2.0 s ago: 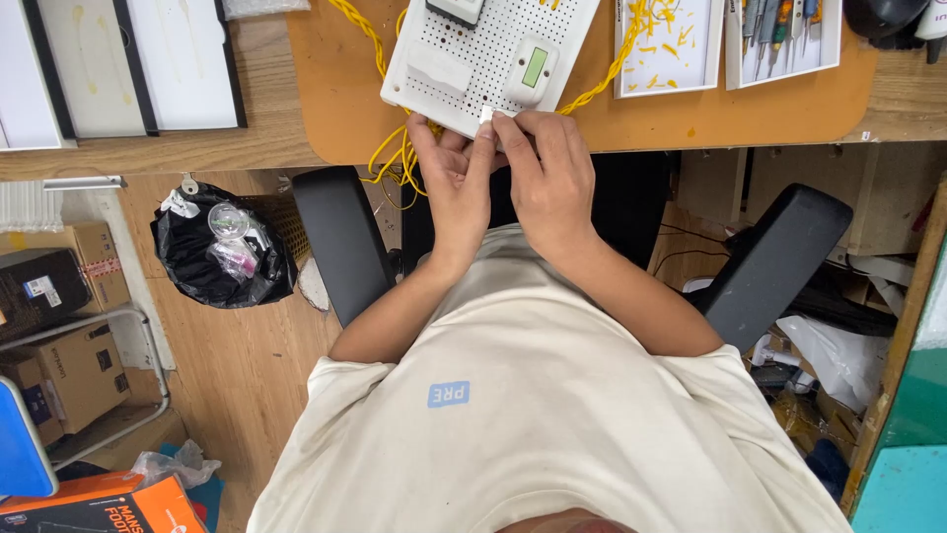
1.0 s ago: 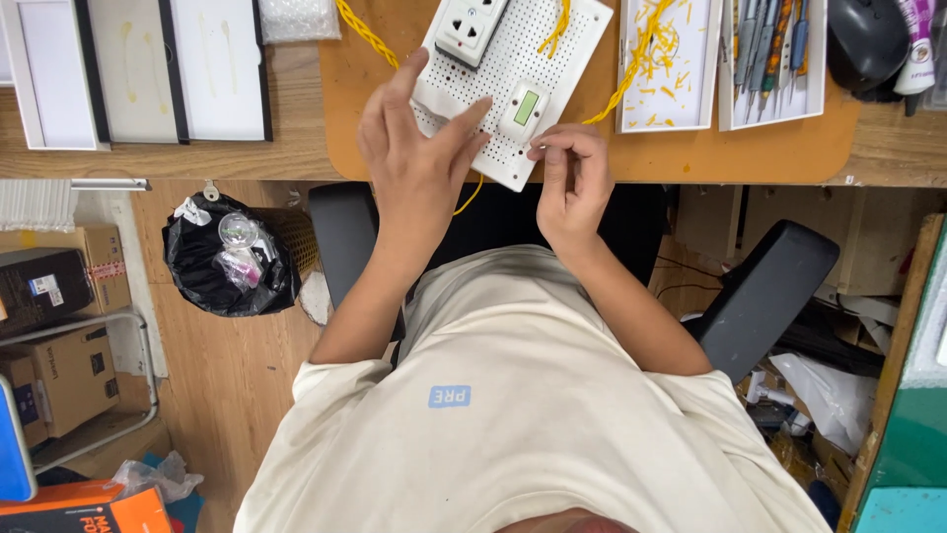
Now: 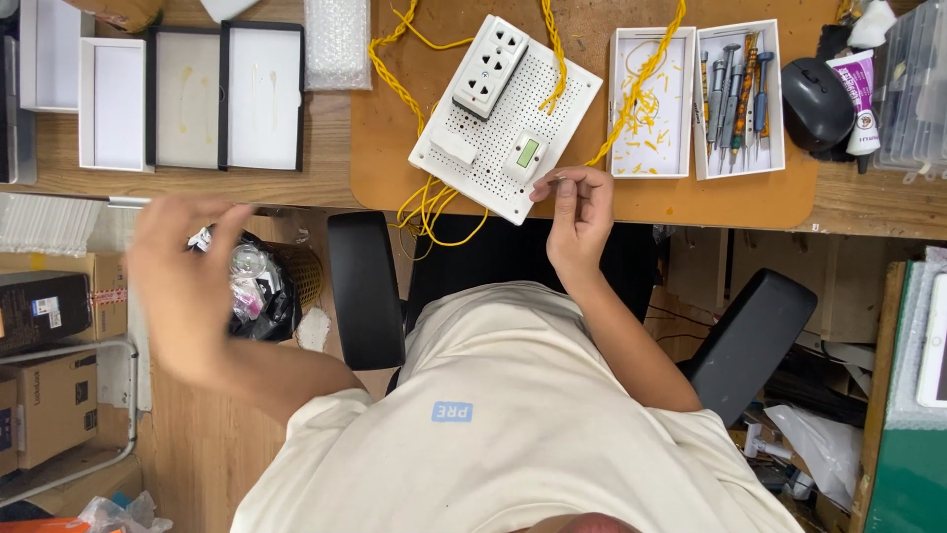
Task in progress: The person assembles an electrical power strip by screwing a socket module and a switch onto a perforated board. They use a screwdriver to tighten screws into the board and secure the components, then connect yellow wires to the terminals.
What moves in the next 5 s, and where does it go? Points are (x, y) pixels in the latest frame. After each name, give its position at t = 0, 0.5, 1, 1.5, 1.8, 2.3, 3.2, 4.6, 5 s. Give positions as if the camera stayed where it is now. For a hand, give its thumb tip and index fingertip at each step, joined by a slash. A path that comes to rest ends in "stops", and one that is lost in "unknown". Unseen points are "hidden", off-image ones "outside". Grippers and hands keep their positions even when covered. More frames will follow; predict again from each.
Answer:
small metal blade: (542, 187) (573, 171) (539, 197) (537, 191) (533, 192) (530, 192) stops
left hand: (248, 203)/(235, 210) (381, 266)/(384, 245) (511, 214)/(491, 206) (528, 208)/(497, 170) (529, 207)/(497, 173) (527, 202)/(498, 176) (524, 199)/(497, 180) (521, 203)/(494, 180) (516, 201)/(492, 177)
right hand: (567, 182)/(564, 181) (584, 171)/(589, 176) (550, 197)/(548, 191) (555, 200)/(540, 191) (554, 204)/(535, 195) (555, 203)/(534, 191) (551, 203)/(532, 192) (547, 201)/(531, 190) (545, 198)/(534, 187)

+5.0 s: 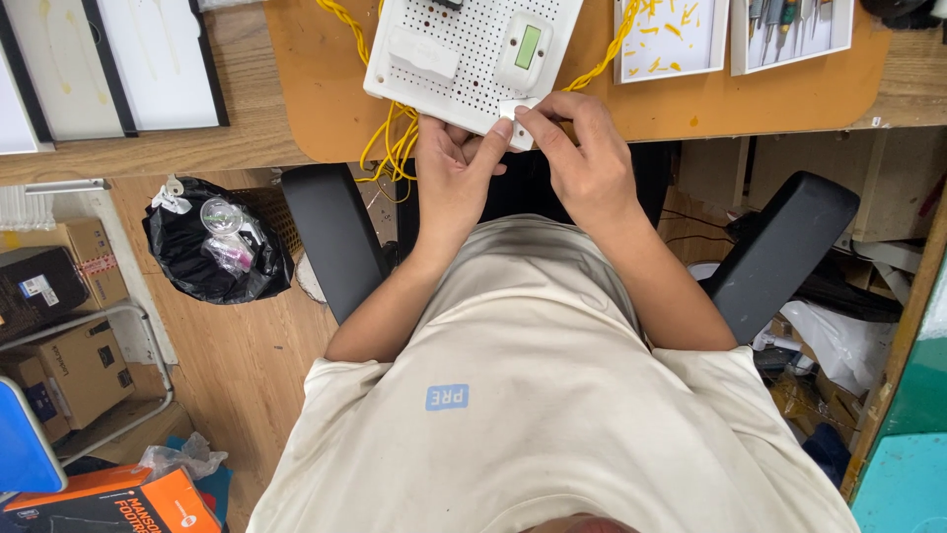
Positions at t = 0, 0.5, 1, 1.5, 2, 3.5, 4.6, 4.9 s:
white perforated board with socket, switch and yellow wires: (476, 38) (475, 36) (481, 8) (477, 1) (478, 2) (477, 7) outside outside
small metal blade: (513, 110) (529, 112) (559, 111) (554, 115) (551, 113) (566, 102) outside outside
left hand: (505, 125)/(471, 94) (502, 132)/(484, 152) (523, 145)/(496, 98) (523, 137)/(502, 94) (520, 146)/(509, 134) (476, 142)/(499, 155) (356, 87)/(351, 18) (379, 60)/outside
right hand: (540, 118)/(525, 105) (567, 112)/(550, 106) (589, 107)/(571, 108) (582, 106)/(566, 107) (581, 109)/(562, 111) (586, 112)/(579, 90) outside (650, 0)/outside

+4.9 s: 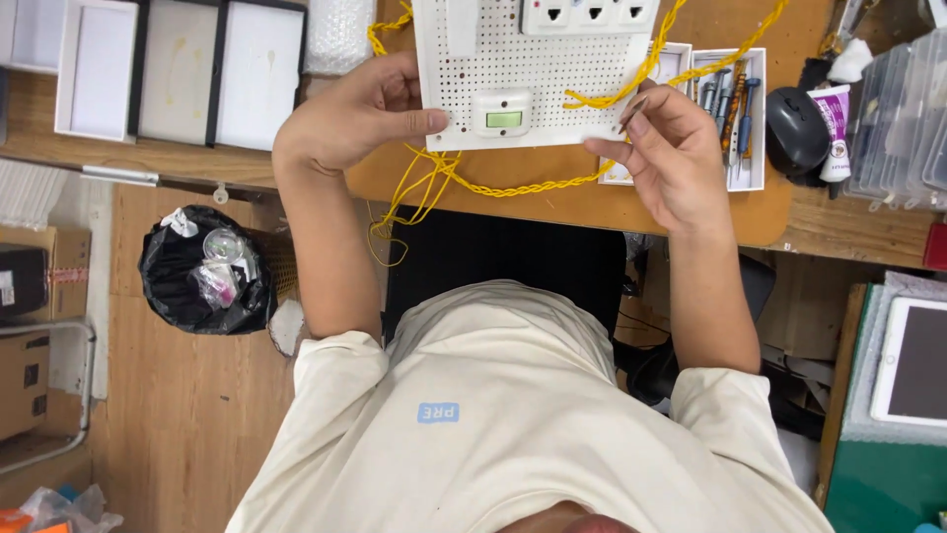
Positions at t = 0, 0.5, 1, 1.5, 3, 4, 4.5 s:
white perforated board with socket, switch and yellow wires: (533, 52) (540, 56) (543, 68) (559, 88) (550, 78) (541, 81) (538, 83)
small metal blade: (633, 114) (657, 113) (660, 112) (679, 119) (674, 124) (664, 138) (659, 134)
left hand: (444, 121)/(461, 86) (476, 104)/(480, 57) (483, 117)/(482, 52) (485, 159)/(485, 75) (474, 146)/(483, 79) (475, 102)/(489, 71) (478, 104)/(491, 74)
right hand: (630, 122)/(631, 122) (650, 117)/(648, 119) (655, 118)/(652, 119) (678, 127)/(673, 126) (666, 134)/(662, 130) (660, 140)/(654, 135) (658, 137)/(652, 132)

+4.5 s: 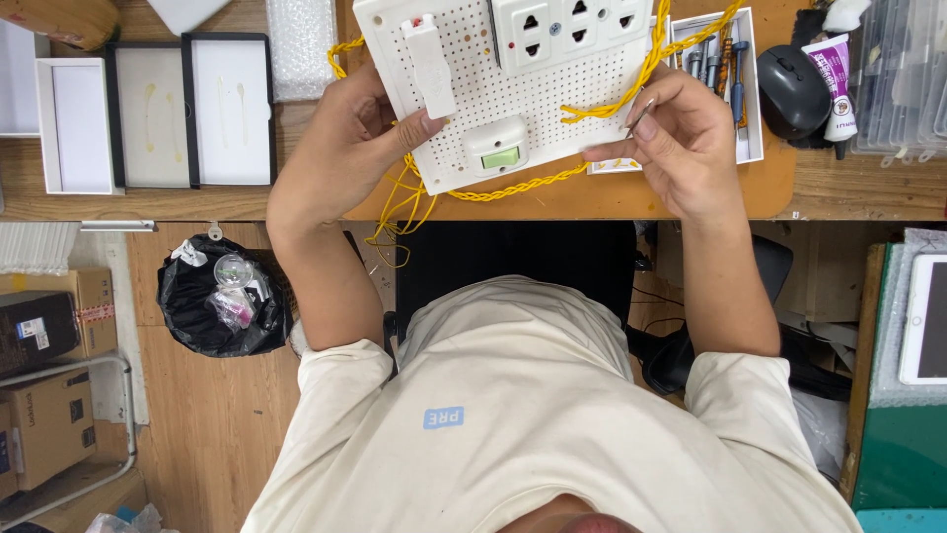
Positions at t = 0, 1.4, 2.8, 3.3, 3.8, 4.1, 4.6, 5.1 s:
white perforated board with socket, switch and yellow wires: (511, 77) (442, 108) (487, 113) (487, 113) (487, 113) (500, 113) stops
small metal blade: (641, 117) (563, 122) hidden hidden hidden hidden hidden hidden
orange and black patterned screwdriver: hidden (725, 87) (725, 87) (725, 87) (725, 87) (737, 57) (798, 44) outside
left hand: (442, 116)/(454, 80) (386, 48)/(404, 90) (499, 377)/(526, 358) (478, 396)/(493, 339) (474, 120)/(458, 33) (486, 86)/(471, 27) (481, 105)/(471, 54) (483, 110)/(478, 56)
right hand: (639, 121)/(634, 116) (566, 128)/(567, 127) unknown

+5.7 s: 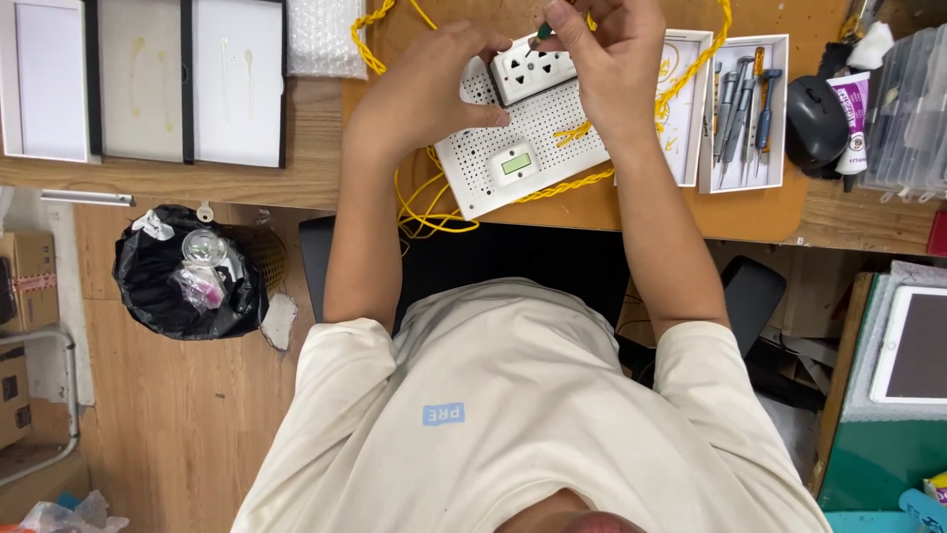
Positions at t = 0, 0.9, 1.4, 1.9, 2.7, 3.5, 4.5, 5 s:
orange and black patterned screwdriver: (553, 21) (559, 30) (557, 30) (554, 30) (567, 4) (571, 7) outside outside
right hand: (549, 1)/outside (535, 30)/(558, 3) (543, 40)/(556, 45) (538, 36)/(570, 19) (537, 39)/(551, 10) (572, 5)/outside (550, 14)/(564, 14) (548, 22)/(556, 22)

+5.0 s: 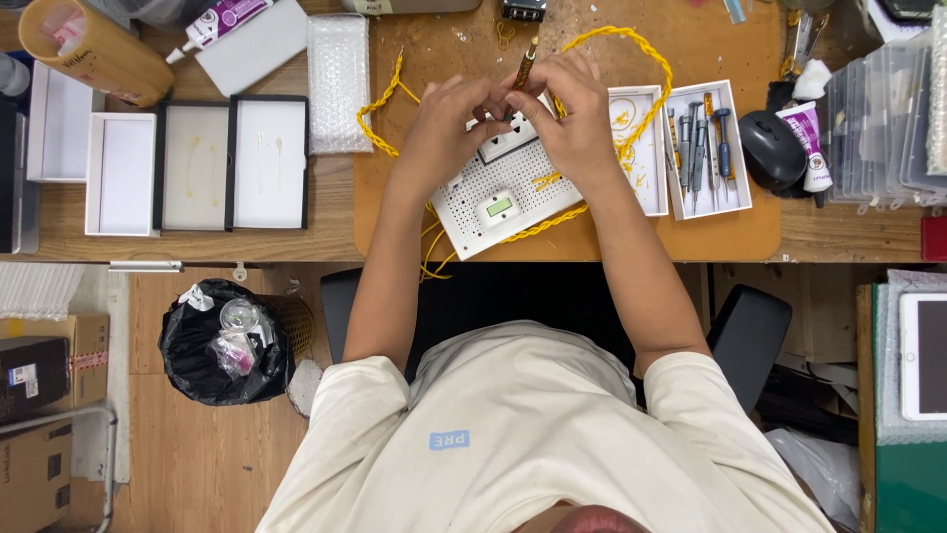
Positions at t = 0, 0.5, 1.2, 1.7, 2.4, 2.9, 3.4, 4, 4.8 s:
left hand: (510, 129)/(501, 118) (503, 123)/(501, 112) (502, 129)/(498, 122) (509, 132)/(496, 118) (507, 132)/(509, 122) (508, 123)/(503, 101) (506, 128)/(502, 113) (507, 130)/(515, 101) (506, 128)/(492, 123)
right hand: (506, 93)/(513, 92) (511, 92)/(503, 76) (504, 95)/(501, 67) (502, 99)/(493, 64) (514, 87)/(520, 44) (497, 97)/(506, 41) (507, 83)/(510, 33) (509, 89)/(524, 30) (496, 103)/(521, 43)

